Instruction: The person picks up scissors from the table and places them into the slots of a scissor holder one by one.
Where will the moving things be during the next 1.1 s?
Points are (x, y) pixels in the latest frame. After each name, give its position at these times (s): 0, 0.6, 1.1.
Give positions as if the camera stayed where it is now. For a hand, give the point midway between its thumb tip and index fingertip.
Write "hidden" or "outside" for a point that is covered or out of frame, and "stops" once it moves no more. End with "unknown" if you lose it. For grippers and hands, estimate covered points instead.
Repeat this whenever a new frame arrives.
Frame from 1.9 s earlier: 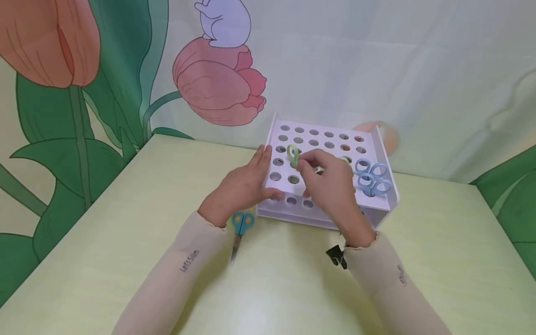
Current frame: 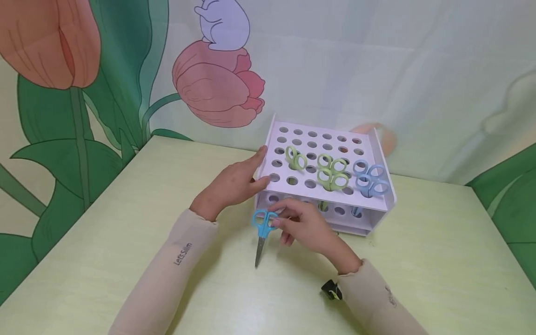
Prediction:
turquoise-handled scissors: (264, 229) (304, 161) (297, 167)
right hand: (270, 213) (315, 157) (303, 163)

